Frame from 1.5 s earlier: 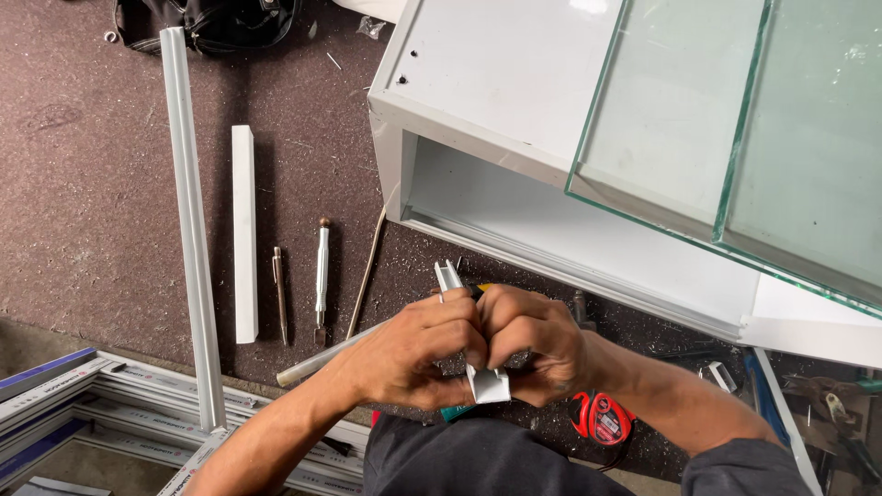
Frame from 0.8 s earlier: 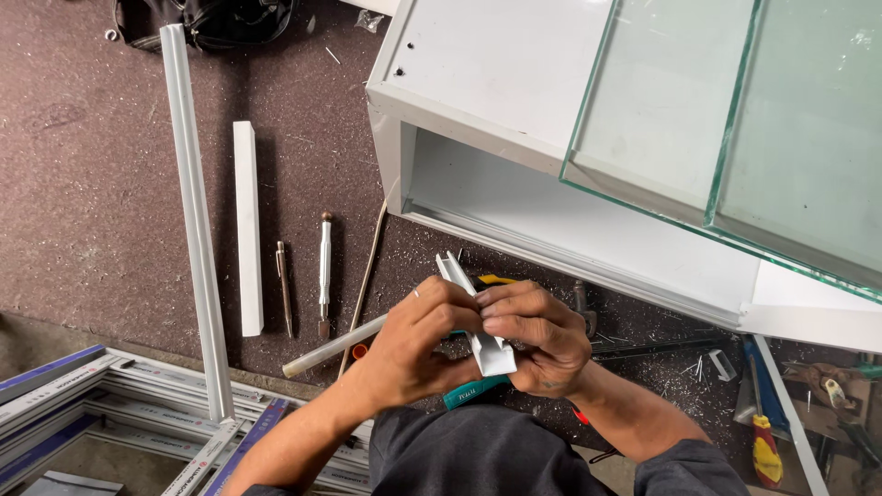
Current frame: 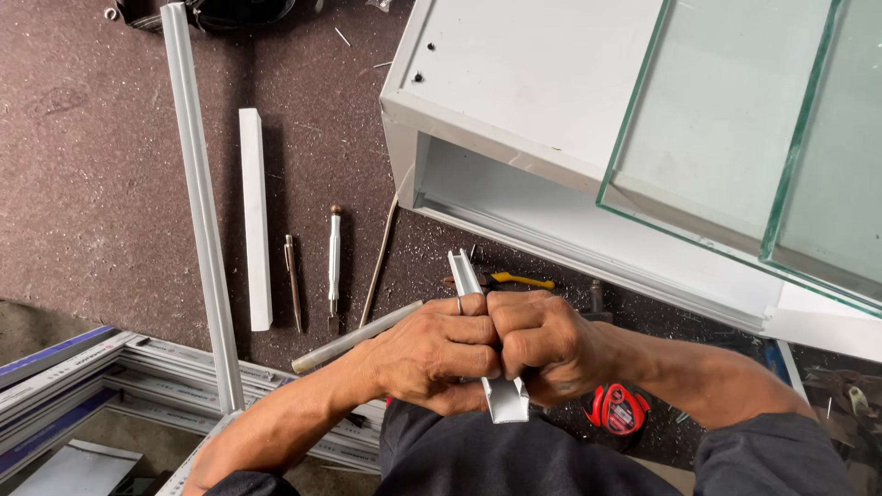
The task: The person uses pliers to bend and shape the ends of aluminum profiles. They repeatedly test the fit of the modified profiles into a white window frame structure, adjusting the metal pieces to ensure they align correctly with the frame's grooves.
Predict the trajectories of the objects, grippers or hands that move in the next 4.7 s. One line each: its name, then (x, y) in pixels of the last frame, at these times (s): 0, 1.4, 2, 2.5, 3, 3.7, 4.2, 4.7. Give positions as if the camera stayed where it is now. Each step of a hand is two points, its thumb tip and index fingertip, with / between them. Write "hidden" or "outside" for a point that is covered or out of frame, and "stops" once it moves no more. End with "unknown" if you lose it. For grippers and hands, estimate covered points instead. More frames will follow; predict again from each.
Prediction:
short white aluminum channel profile: (485, 331) (486, 334) (507, 319) (497, 309) (402, 279) (371, 267) stops
yellow-handled pliers: (499, 280) (499, 280) (499, 280) (499, 280) (492, 292) (491, 280) (489, 282) (483, 267)
left hand: (496, 404)/(492, 378) (486, 364)/(489, 340) (506, 342)/(498, 322) (404, 269)/(403, 231) (356, 258)/(358, 227) (361, 271)/(356, 247) (381, 289)/(372, 265) (368, 288)/(383, 251)
right hand: (485, 396)/(520, 372) (475, 354)/(496, 327) (494, 337)/(523, 309) (507, 358)/(526, 344) (502, 296)/(513, 277) (520, 289)/(527, 273) (492, 296)/(507, 262) (491, 275)/(492, 254)

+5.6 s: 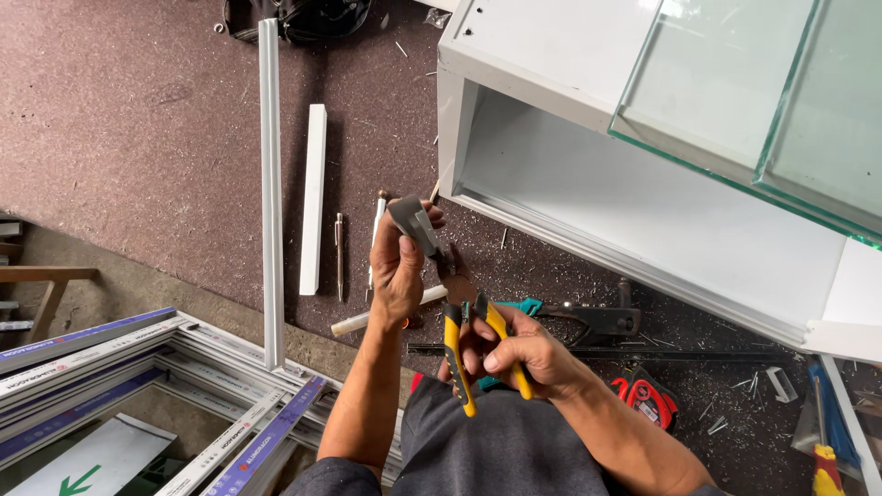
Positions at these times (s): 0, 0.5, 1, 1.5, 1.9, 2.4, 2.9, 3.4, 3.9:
short white aluminum channel profile: (418, 229) (433, 241) (441, 261) (455, 270) (455, 271) (236, 179) (529, 229) (712, 356) (800, 493)
yellow-handled pliers: (473, 331) (478, 333) (478, 341) (485, 343) (504, 367) (514, 306) (554, 277) stops
left hand: (411, 239)/(425, 207) (427, 257)/(445, 230) (428, 272)/(446, 245) (440, 276)/(457, 253) (454, 297)/(449, 250) (233, 202)/(236, 180) (532, 260)/(543, 230) (705, 378)/(714, 348) (755, 407)/(746, 401)
right hand: (496, 362)/(494, 337) (500, 356)/(494, 334) (488, 344)/(437, 335) (489, 362)/(448, 342) (526, 388)/(457, 345) (503, 333)/(505, 300) (552, 300)/(566, 266) (709, 419)/(753, 397) outside

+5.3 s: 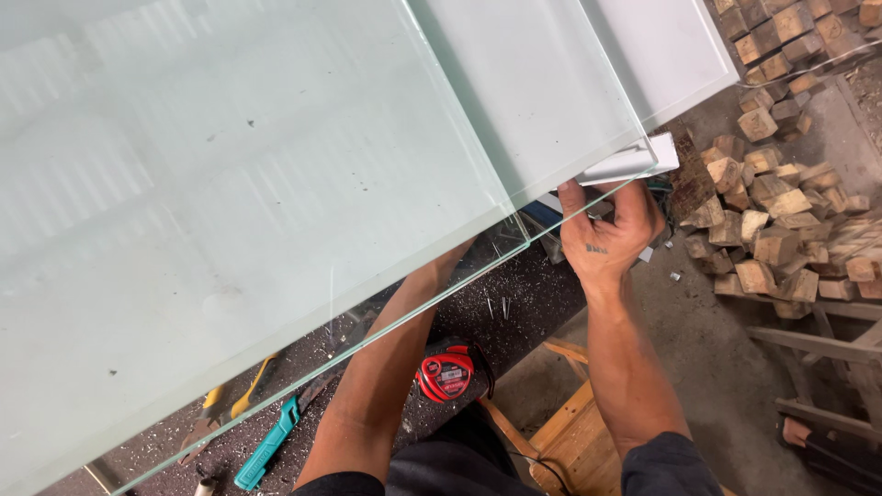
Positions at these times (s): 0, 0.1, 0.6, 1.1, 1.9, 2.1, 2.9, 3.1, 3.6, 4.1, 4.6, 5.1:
short white aluminum channel profile: (593, 172) (602, 169) (610, 164) (599, 161) (601, 152) (611, 142) (572, 155) (570, 153) (571, 155) (571, 147) (589, 123) (582, 127)
left hand: (487, 192)/(477, 182) (487, 191)/(478, 182) (487, 191)/(479, 183) (490, 189)/(482, 183) (488, 182)/(485, 180) (487, 187)/(485, 187) (472, 197)/(472, 185) (481, 190)/(471, 171) (487, 193)/(480, 172) (492, 187)/(483, 164) (479, 174)/(467, 164) (486, 187)/(479, 167)
right hand: (566, 175)/(592, 165) (569, 173)/(595, 163) (570, 173)/(600, 152) (560, 171)/(590, 150) (567, 165)/(606, 174) (577, 159)/(613, 175) (575, 166)/(615, 173) (577, 164)/(619, 169) (590, 158)/(630, 169) (583, 156)/(631, 167) (581, 153)/(626, 156) (580, 147)/(624, 153)

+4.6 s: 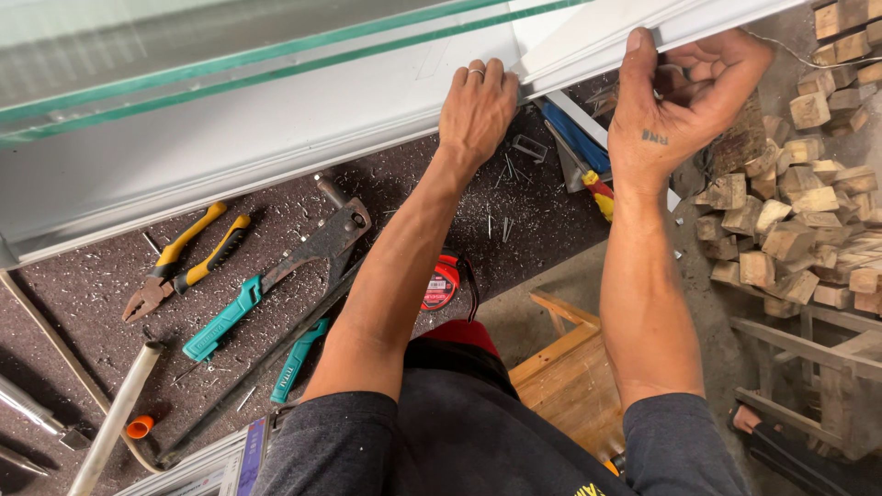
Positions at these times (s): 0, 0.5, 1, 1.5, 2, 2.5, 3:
short white aluminum channel profile: (648, 30) (642, 27) (630, 30) (615, 35) (728, 83) (599, 166) (268, 327)
left hand: (507, 96)/(497, 82) (512, 107)/(510, 82) (514, 107)/(509, 81) (508, 109)/(506, 80) (500, 109)/(496, 75) (525, 202)/(512, 139) (290, 361)/(265, 306)
right hand: (642, 34)/(696, 38) (644, 23)/(695, 29) (649, 14)/(696, 28) (638, 14)/(683, 30) (764, 91)/(833, 76) (662, 203)/(644, 194) (420, 387)/(420, 382)

